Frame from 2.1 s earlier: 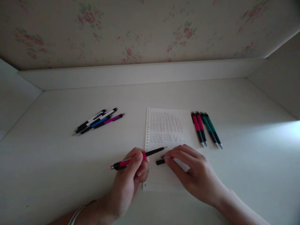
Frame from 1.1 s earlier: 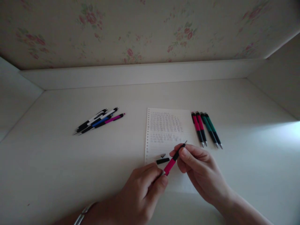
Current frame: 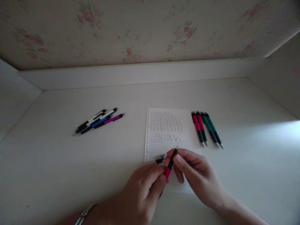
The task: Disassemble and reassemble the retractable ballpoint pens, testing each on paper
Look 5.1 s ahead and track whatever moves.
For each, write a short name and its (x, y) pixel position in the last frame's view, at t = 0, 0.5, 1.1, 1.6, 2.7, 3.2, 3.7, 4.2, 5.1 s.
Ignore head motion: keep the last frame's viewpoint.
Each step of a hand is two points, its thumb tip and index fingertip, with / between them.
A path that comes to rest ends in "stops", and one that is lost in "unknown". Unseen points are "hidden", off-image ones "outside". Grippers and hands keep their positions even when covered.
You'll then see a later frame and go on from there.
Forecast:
pink pen barrel: (167, 174) (165, 173) (166, 173) (167, 172) (166, 169) stops
black pen front tube: (173, 158) (172, 160) (174, 159) (175, 157) (178, 154) stops
left hand: (166, 178)/(174, 180) (165, 174)/(171, 185) (164, 174)/(169, 187) (164, 174)/(163, 189) (165, 175)/(172, 179) (162, 169)/(166, 174) (165, 170)/(166, 184) (162, 167)/(169, 174) (161, 166)/(165, 181)
right hand: (172, 155)/(165, 161) (171, 155)/(164, 162) (174, 154)/(167, 157) (176, 153)/(169, 154) (180, 150)/(172, 152) (182, 147)/(172, 154) (181, 147)/(173, 154) (182, 148)/(175, 154) (182, 151)/(175, 154)

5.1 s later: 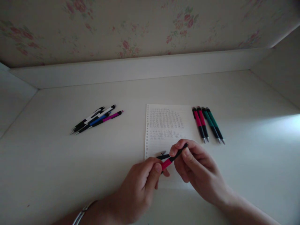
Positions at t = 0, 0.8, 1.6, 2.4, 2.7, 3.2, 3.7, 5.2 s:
pink pen barrel: (165, 165) (164, 164) (162, 165) (158, 161) (158, 161) (149, 175) hidden (155, 164)
black pen front tube: (180, 152) (187, 144) (190, 144) (175, 146) (171, 145) stops
thin ink refill: hidden (172, 156) (174, 156) (168, 148) (168, 150) (166, 164) (159, 153) (187, 152)
small metal spring: hidden hidden hidden (174, 141) (173, 143) hidden hidden (169, 150)
left hand: (161, 163)/(165, 178) (161, 166)/(164, 175) (158, 170)/(171, 160) (155, 163)/(163, 156) (157, 163)/(165, 156) (164, 168)/(164, 178) (156, 158)/(153, 177) (160, 166)/(160, 158)
right hand: (182, 148)/(175, 151) (192, 140)/(185, 139) (196, 139)/(188, 137) (171, 146)/(171, 147) (175, 145)/(171, 144) (173, 155)/(167, 160) (171, 150)/(173, 149) (184, 136)/(183, 125)

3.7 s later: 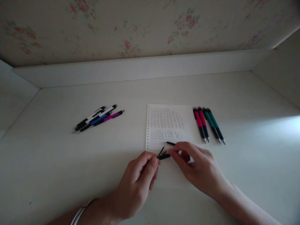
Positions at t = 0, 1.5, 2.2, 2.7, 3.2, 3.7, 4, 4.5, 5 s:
pink pen barrel: hidden (155, 164) (160, 160) (157, 159) (158, 153) (152, 150) (151, 151) (149, 154) (149, 154)
thin ink refill: (160, 153) (188, 152) (182, 137) stops
left hand: (157, 157)/(154, 176) (161, 165)/(161, 158) (164, 169)/(164, 158) (150, 165)/(152, 156) (150, 161)/(159, 155) (151, 160)/(158, 158) (151, 163)/(158, 160) (162, 174)/(156, 182) (162, 175)/(155, 183)
right hand: (172, 150)/(174, 149) (184, 136)/(183, 125) (171, 154)/(169, 160) (172, 158)/(169, 157) (175, 150)/(170, 151) (174, 149)/(171, 152) (174, 151)/(173, 153) (186, 137)/(199, 158) (186, 135)/(189, 144)

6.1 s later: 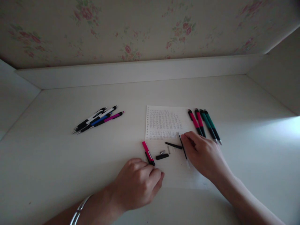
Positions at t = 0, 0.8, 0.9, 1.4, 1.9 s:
pink pen barrel: (148, 154) (146, 146) (148, 146) (154, 154) (155, 154)
thin ink refill: (184, 151) (185, 153) (185, 153) (183, 138) (183, 136)
left hand: (162, 173)/(155, 182) (154, 157)/(153, 158) (155, 158)/(153, 158) (153, 162)/(158, 152) (154, 162)/(158, 147)
right hand: (182, 136)/(186, 144) (180, 137)/(186, 145) (179, 138)/(186, 145) (185, 139)/(187, 143) (179, 146)/(174, 148)

